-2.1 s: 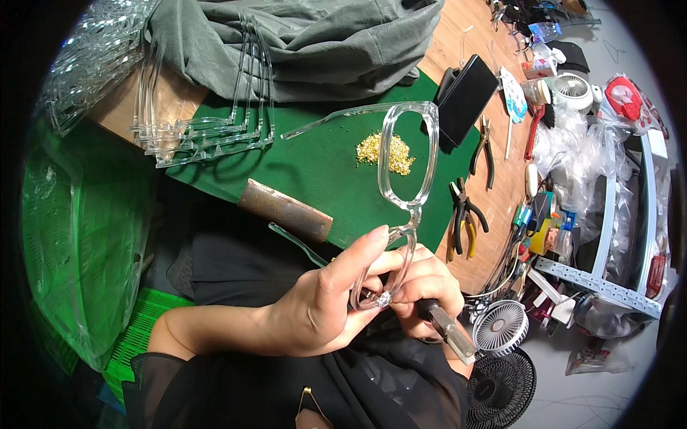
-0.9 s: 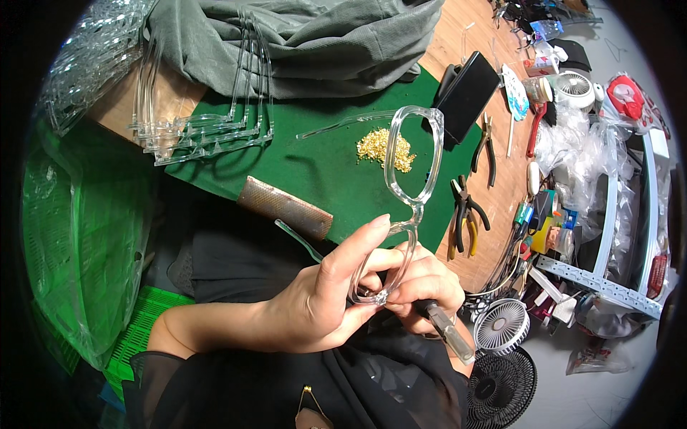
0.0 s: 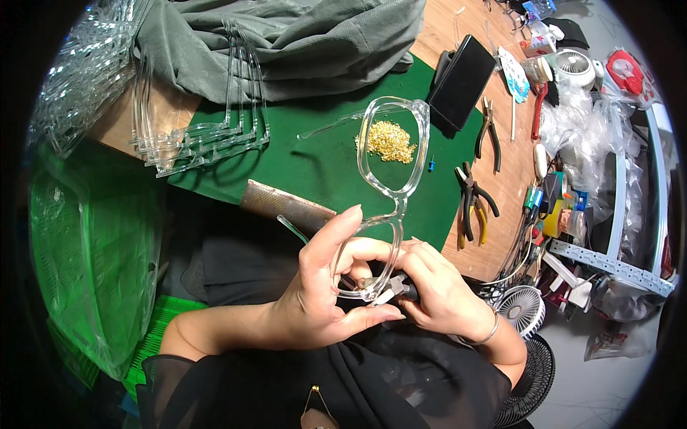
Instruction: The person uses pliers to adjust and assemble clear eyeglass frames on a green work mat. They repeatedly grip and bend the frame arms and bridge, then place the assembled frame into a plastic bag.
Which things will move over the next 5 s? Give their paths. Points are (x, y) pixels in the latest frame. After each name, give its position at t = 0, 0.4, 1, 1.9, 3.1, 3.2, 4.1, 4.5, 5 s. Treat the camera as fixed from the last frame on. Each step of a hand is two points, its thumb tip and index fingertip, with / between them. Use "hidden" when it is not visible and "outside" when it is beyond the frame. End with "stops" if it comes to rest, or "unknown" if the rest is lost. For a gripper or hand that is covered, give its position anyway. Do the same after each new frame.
clear eyeglass frame: (397, 204) (411, 227) (379, 188) (307, 230) (266, 134) (267, 136) (315, 265) (319, 268) (334, 276)
black-handled pliers with padded jaws: (408, 290) (404, 292) (421, 301) (369, 314) (367, 225) (348, 205) (374, 171) (371, 175) (440, 219)
left hand: (392, 322)/(348, 204) (384, 305)/(366, 228) (382, 287)/(362, 199) (343, 270)/(363, 260) (328, 243)/(243, 129) (327, 245)/(249, 135) (292, 332)/(313, 278) (320, 285)/(328, 255) (349, 298)/(358, 235)
right hand: (393, 291)/(391, 266) (390, 294)/(398, 278) (400, 322)/(390, 311) (370, 340)/(349, 351) (368, 236)/(371, 197) (357, 212)/(357, 168) (369, 178)/(376, 167) (365, 180)/(372, 169) (395, 218)/(402, 215)

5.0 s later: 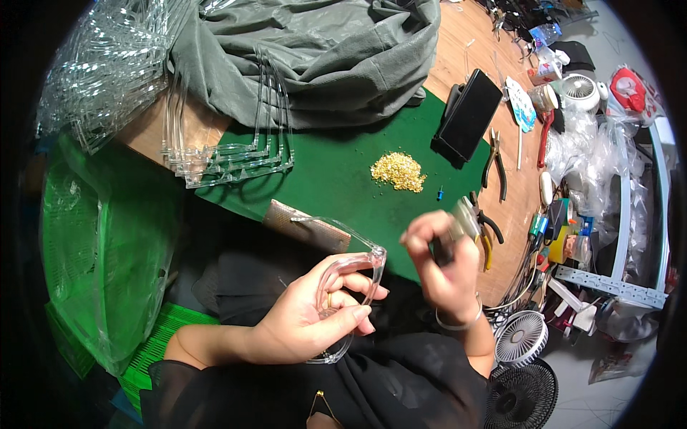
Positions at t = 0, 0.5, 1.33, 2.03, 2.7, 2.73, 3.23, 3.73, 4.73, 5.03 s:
clear eyeglass frame: (349, 290) (365, 291) (353, 291) (356, 295) (350, 294) (348, 293) (330, 280) (336, 275) (372, 293) (376, 294)
black-handled pliers with padded jaws: (447, 242) (439, 297) (413, 309) (410, 310) (409, 253) (403, 249) (385, 236) (386, 200) (442, 307) (444, 307)
left hand: (361, 310)/(372, 255) (376, 327)/(386, 278) (364, 324)/(375, 286) (365, 326)/(370, 291) (363, 325)/(375, 274) (361, 325)/(372, 273) (347, 317)/(358, 261) (348, 311)/(356, 259) (378, 335)/(390, 288) (379, 337)/(392, 291)
right hand: (407, 241)/(413, 238) (387, 277)/(402, 271) (391, 321)/(385, 311) (385, 323)/(401, 320) (398, 266)/(403, 250) (396, 263)/(400, 247) (397, 241)/(391, 205) (380, 207)/(387, 196) (396, 292)/(408, 283) (394, 298)/(411, 284)

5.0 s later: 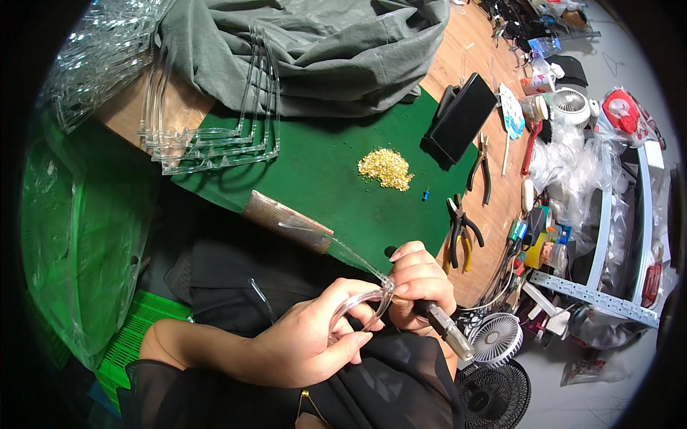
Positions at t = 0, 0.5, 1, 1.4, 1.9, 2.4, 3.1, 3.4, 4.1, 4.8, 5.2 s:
clear eyeglass frame: (360, 295) (359, 299) (357, 301) (355, 303) (336, 300) (336, 298) (338, 302) (336, 303) (335, 301) (314, 323) (290, 318)
black-handled pliers with padded jaws: (432, 312) (434, 311) (433, 309) (432, 304) (396, 324) (395, 324) (392, 316) (392, 322) (388, 319) (400, 252) (411, 248)
left hand: (362, 340)/(376, 293) (360, 343)/(376, 295) (361, 344)/(373, 298) (359, 347)/(374, 299) (342, 344)/(355, 308) (343, 338)/(351, 307) (334, 344)/(355, 317) (332, 342)/(359, 324) (317, 337)/(350, 323) (329, 345)/(367, 275) (301, 312)/(355, 255)
right hand: (381, 301)/(398, 288) (378, 304)/(394, 291) (377, 306)/(389, 294) (379, 307)/(389, 289) (375, 337)/(370, 319) (370, 339)/(375, 328) (381, 317)/(381, 291) (380, 319)/(381, 296) (374, 316)/(378, 298) (380, 264)/(385, 240) (389, 255)/(389, 229)

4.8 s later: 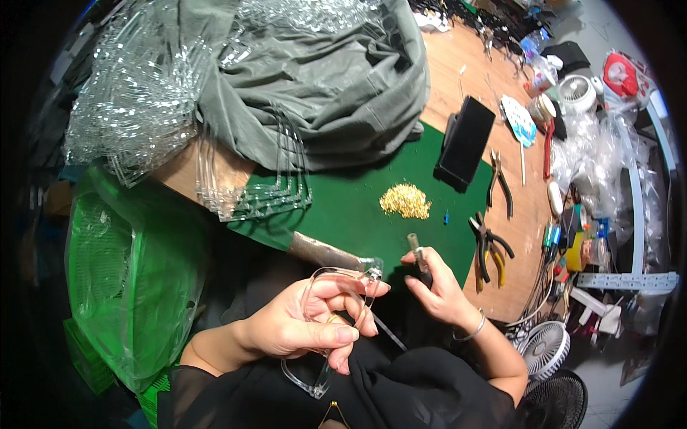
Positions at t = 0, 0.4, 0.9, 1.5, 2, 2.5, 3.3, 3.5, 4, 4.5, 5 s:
clear eyeglass frame: (335, 322) (315, 316) (344, 307) (346, 248) (362, 251) (374, 268) (374, 273) (374, 276) stops
black-handled pliers with padded jaws: (424, 271) (434, 267) (401, 262) (406, 224) (407, 223) (448, 314) (445, 319) stops
left hand: (345, 337)/(378, 284) (321, 309)/(366, 268) (337, 380)/(367, 347) (366, 305)/(357, 282) (378, 317)/(377, 258) (398, 321)/(399, 267) (397, 329)/(401, 278) stops
right hand: (407, 284)/(409, 262) (415, 276)/(413, 253) (402, 270)/(399, 247) (403, 232)/(408, 224) (399, 229)/(406, 223) (400, 303)/(409, 295) (394, 310)/(408, 302) (395, 314)/(408, 307) (394, 319)/(407, 307) stops

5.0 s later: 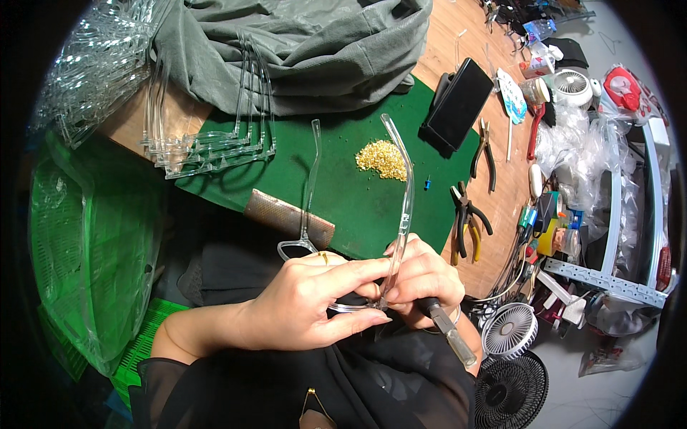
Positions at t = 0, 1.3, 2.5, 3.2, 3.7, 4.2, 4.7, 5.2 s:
clear eyeglass frame: (354, 253) (351, 251) (350, 255) (317, 224) (332, 227) (357, 244) (353, 251) (350, 253)
black-handled pliers with padded jaws: (436, 312) (433, 313) (396, 311) (387, 189) (378, 189) (448, 294) (444, 307) (437, 311)
left hand: (375, 318)/(388, 259) (372, 320)/(387, 262) (355, 321)/(375, 281) (336, 318)/(344, 248) (360, 308)/(367, 240) (386, 310)/(393, 244) (386, 318)/(393, 249) (381, 321)/(390, 251)
right hand: (375, 304)/(388, 293) (376, 308)/(388, 294) (385, 313)/(397, 299) (381, 197)/(385, 190) (374, 193)/(383, 187) (390, 287)/(402, 276) (384, 296)/(397, 285) (380, 301)/(393, 289)

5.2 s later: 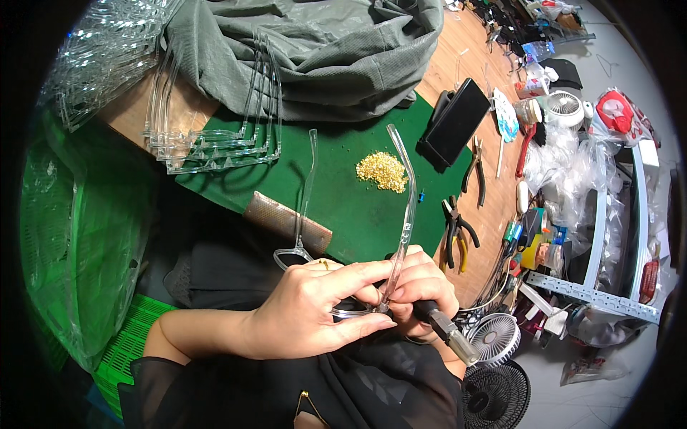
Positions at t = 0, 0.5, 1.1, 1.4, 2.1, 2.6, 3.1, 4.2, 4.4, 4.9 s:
clear eyeglass frame: (352, 260) (353, 260) (352, 255) (349, 257) (362, 251) (365, 247) (365, 248) (355, 225) (193, 304) (236, 139)
black-handled pliers with padded jaws: (434, 315) (440, 318) (400, 308) (403, 311) (400, 253) (410, 241) (402, 259) (403, 245) (397, 249) (393, 249)
left hand: (379, 325)/(391, 259) (375, 325)/(390, 261) (367, 319)/(387, 264) (363, 320)/(382, 265) (358, 315)/(380, 243) (340, 270)/(370, 220) (363, 322)/(383, 244) (352, 288)/(367, 221) (44, 308)/(145, 228) (291, 168)/(281, 118)
right hand: (380, 305)/(393, 294) (397, 313)/(402, 289) (379, 320)/(381, 300) (383, 323)/(397, 310) (381, 260)/(387, 243) (387, 246)/(391, 237) (383, 269)/(386, 257) (388, 259)/(392, 248) (379, 255)/(389, 240) (377, 255)/(386, 241)

